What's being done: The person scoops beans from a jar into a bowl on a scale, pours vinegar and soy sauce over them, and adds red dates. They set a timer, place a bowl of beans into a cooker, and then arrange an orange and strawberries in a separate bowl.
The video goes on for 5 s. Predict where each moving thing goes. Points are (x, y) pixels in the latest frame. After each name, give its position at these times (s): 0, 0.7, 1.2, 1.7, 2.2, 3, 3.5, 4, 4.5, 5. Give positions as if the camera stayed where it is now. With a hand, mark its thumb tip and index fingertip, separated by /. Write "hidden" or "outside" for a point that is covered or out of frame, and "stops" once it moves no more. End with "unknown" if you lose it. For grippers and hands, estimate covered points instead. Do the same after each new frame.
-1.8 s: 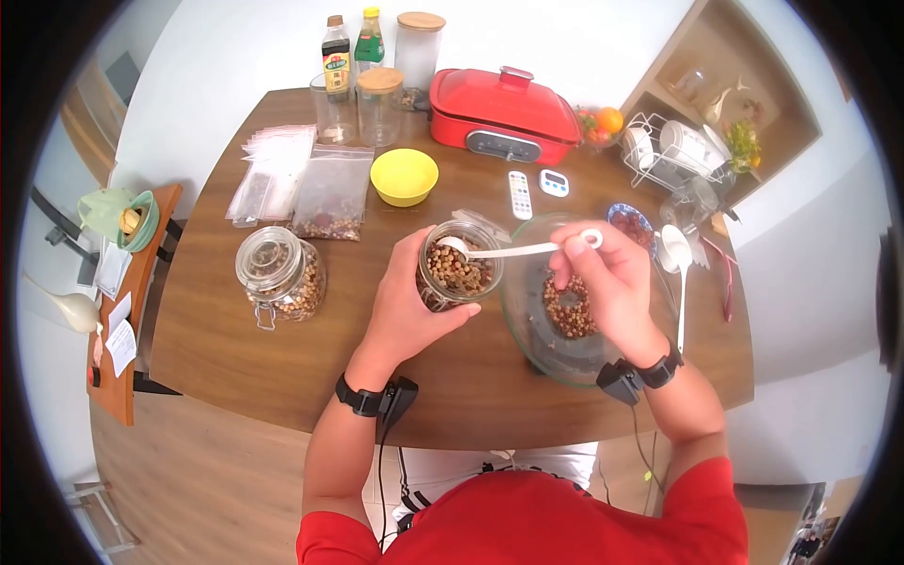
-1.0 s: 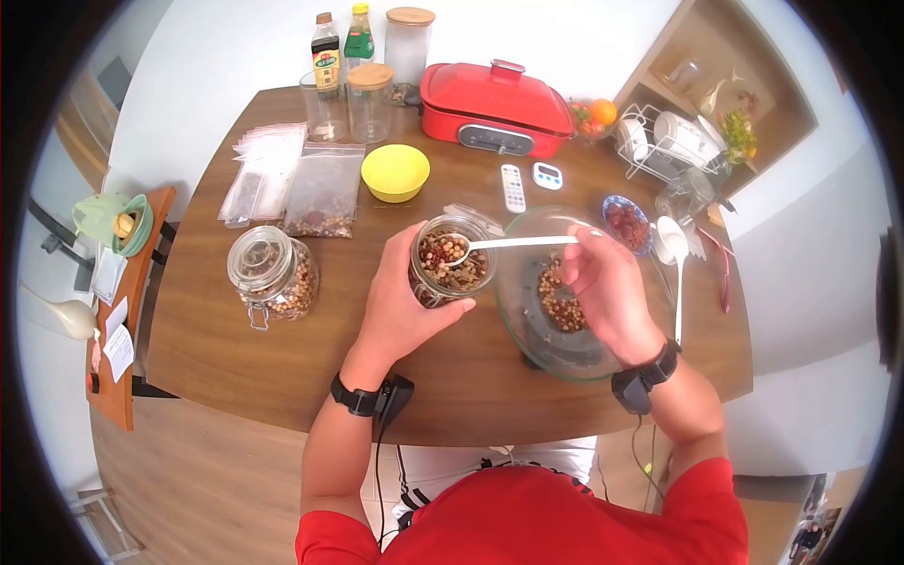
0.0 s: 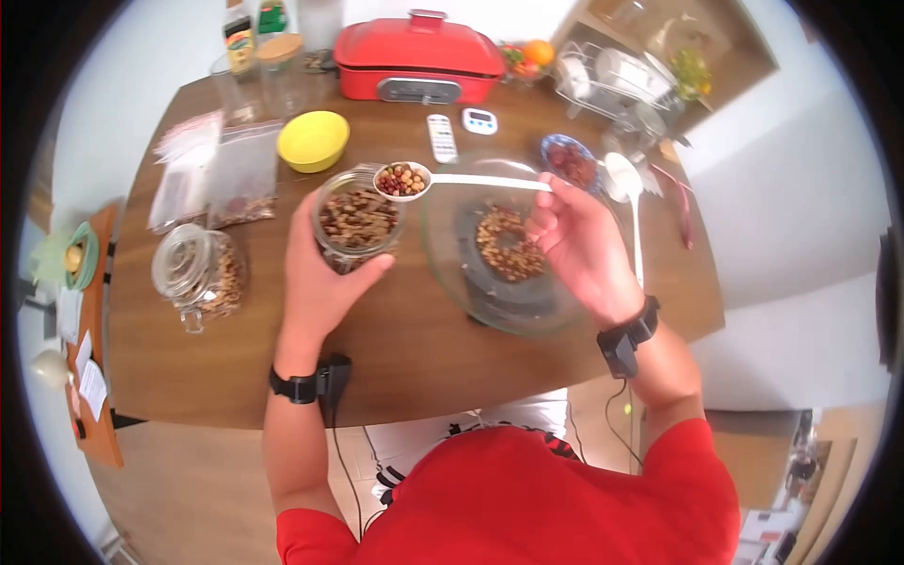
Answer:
open glass clip-top jar of mixed beans: (357, 222) (339, 223) (305, 240) (296, 247) stops
small white long-handled measuring spoon: (469, 179) (579, 250) (589, 245) (586, 259) (585, 272) (593, 287) (578, 297) (590, 273) (570, 261) (579, 269)
left hand: (387, 259)/(335, 190) (374, 250)/(316, 195) (345, 262)/(282, 216) (335, 280)/(255, 248) (328, 309)/(293, 298) (316, 314)/(266, 302) (411, 273)/(416, 279) (410, 219)/(421, 233) (411, 223)/(427, 241) (418, 227)/(429, 247)
right hand: (562, 181)/(544, 179) (634, 257)/(622, 253) (637, 256)/(624, 251) (613, 290)/(611, 283) (609, 303)/(607, 296) (623, 316)/(619, 306) (608, 322)/(602, 315) (619, 305)/(616, 295) (610, 288)/(603, 280) (613, 302)/(608, 293)

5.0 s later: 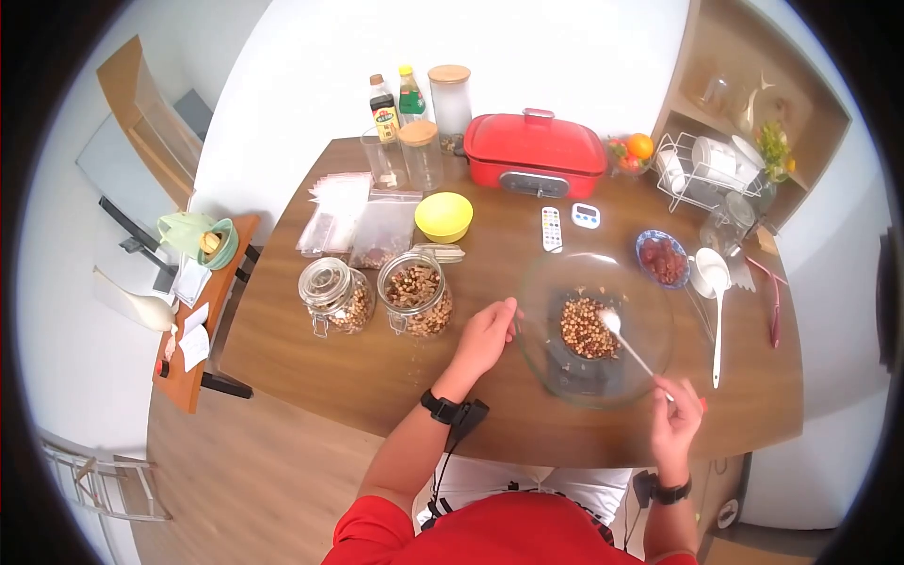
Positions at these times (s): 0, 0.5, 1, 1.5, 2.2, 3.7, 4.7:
small white long-handled measuring spoon: (634, 353) (633, 340) (616, 369) (626, 356) (644, 318) (616, 400) (639, 358)
right hand: (660, 386)/(657, 378) (653, 371)/(650, 359) (643, 399)/(636, 390) (647, 385)/(643, 373) (666, 347)/(662, 335) (656, 420)/(653, 413) (664, 387)/(660, 380)

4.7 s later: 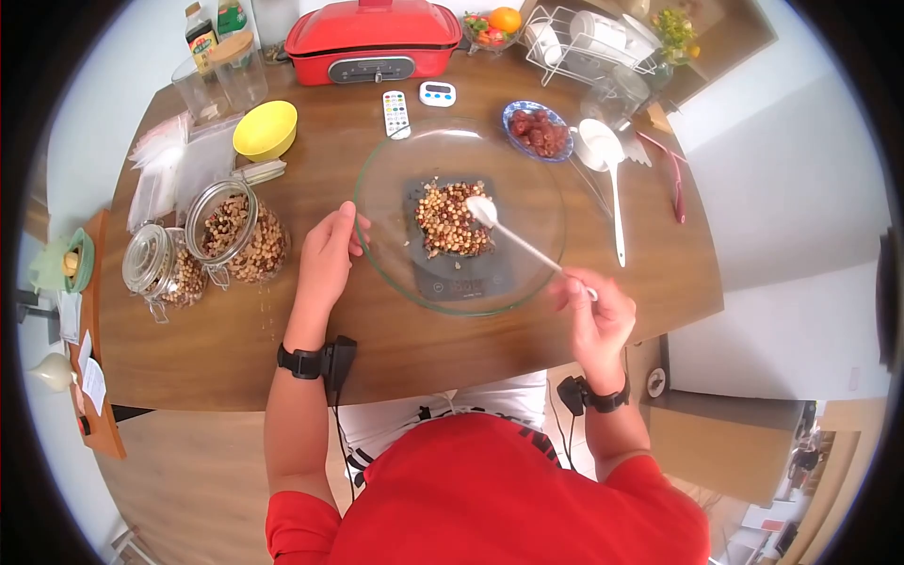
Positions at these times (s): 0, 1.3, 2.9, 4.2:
small white long-handled measuring spoon: (528, 247) (543, 237) (531, 238) (525, 230)
right hand: (570, 279)/(563, 271) (587, 269)/(579, 256) (562, 271)/(556, 261) (561, 260)/(554, 250)

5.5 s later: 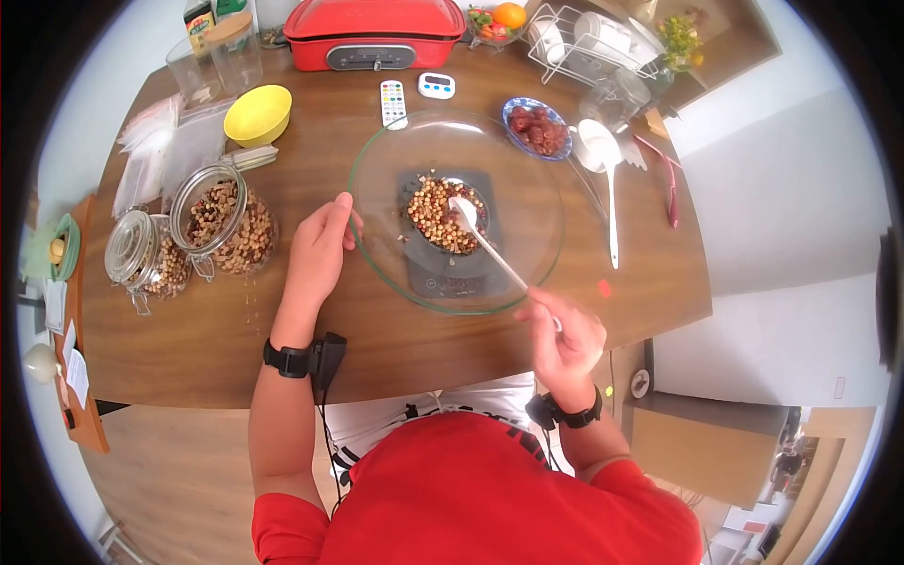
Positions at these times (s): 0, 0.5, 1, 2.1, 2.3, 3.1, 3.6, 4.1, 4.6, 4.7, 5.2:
small white long-handled measuring spoon: (500, 260) (518, 245) (502, 251) (528, 239) (512, 231) (509, 234) (523, 238) (502, 225) (525, 239) (523, 245) (524, 265)
right hand: (536, 303)/(533, 289) (544, 281)/(543, 268) (534, 286)/(531, 274) (556, 269)/(551, 259) (543, 258)/(537, 249) (546, 274)/(537, 263) (556, 276)/(548, 265) (536, 254)/(530, 245) (558, 270)/(552, 259) (558, 275)/(553, 264) (566, 293)/(555, 285)

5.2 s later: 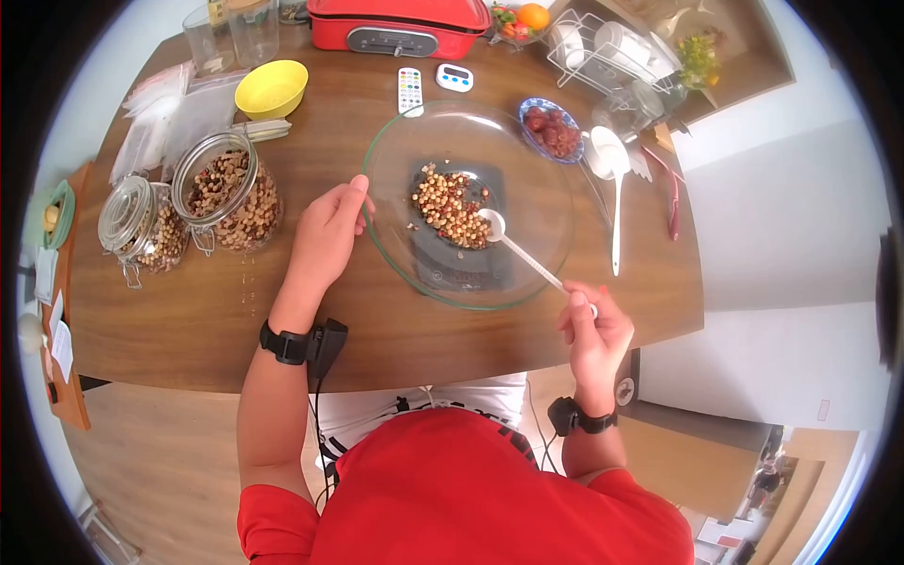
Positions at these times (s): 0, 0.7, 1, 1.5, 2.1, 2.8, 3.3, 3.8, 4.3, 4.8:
small white long-handled measuring spoon: (535, 264) (510, 253) (501, 254) (495, 255) (464, 257) (487, 242) (494, 229) (482, 212) (493, 190) (485, 198)
right hand: (575, 295)/(565, 287) (556, 287)/(544, 275) (545, 300)/(537, 286) (532, 306)/(528, 291) (527, 296)/(518, 278) (542, 284)/(534, 268) (542, 273)/(534, 256) (531, 253)/(522, 238) (545, 224)/(534, 211) (542, 224)/(529, 215)

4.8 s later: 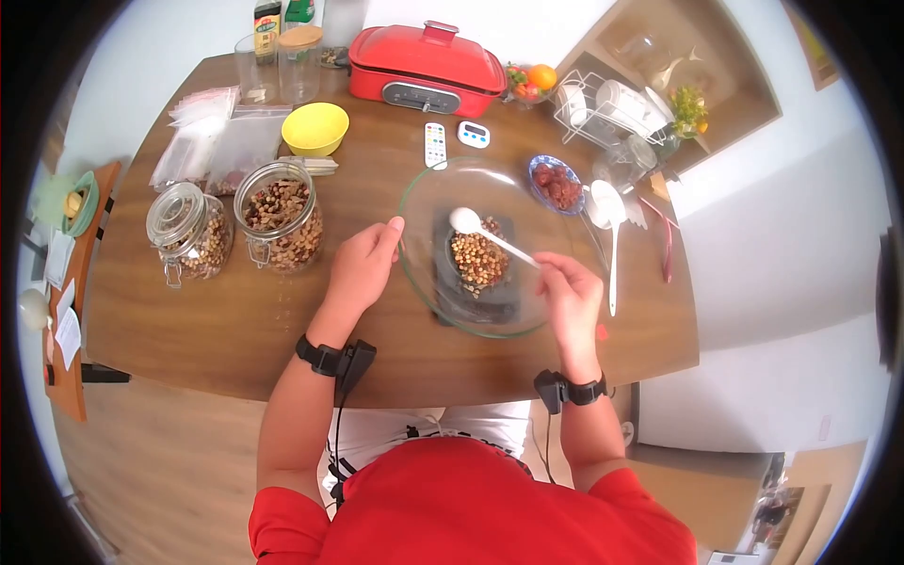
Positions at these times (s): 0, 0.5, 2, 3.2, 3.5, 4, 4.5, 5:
small white long-handled measuring spoon: (501, 243) (520, 252) (544, 284) (552, 254) (545, 258) stops
left hand: (397, 221)/(395, 253) (397, 220)/(391, 255) (398, 222)/(395, 252) (395, 219)/(385, 247) (395, 221)/(385, 249) (289, 299)/(290, 311) (142, 243)/(118, 235) (226, 17)/(208, 18)
right hand: (548, 265)/(537, 258) (567, 275)/(557, 266) (591, 304)/(586, 297) (597, 281)/(590, 276) (589, 279)/(585, 271) (608, 297)/(593, 285) (603, 319)/(584, 313) (589, 337)/(577, 340)

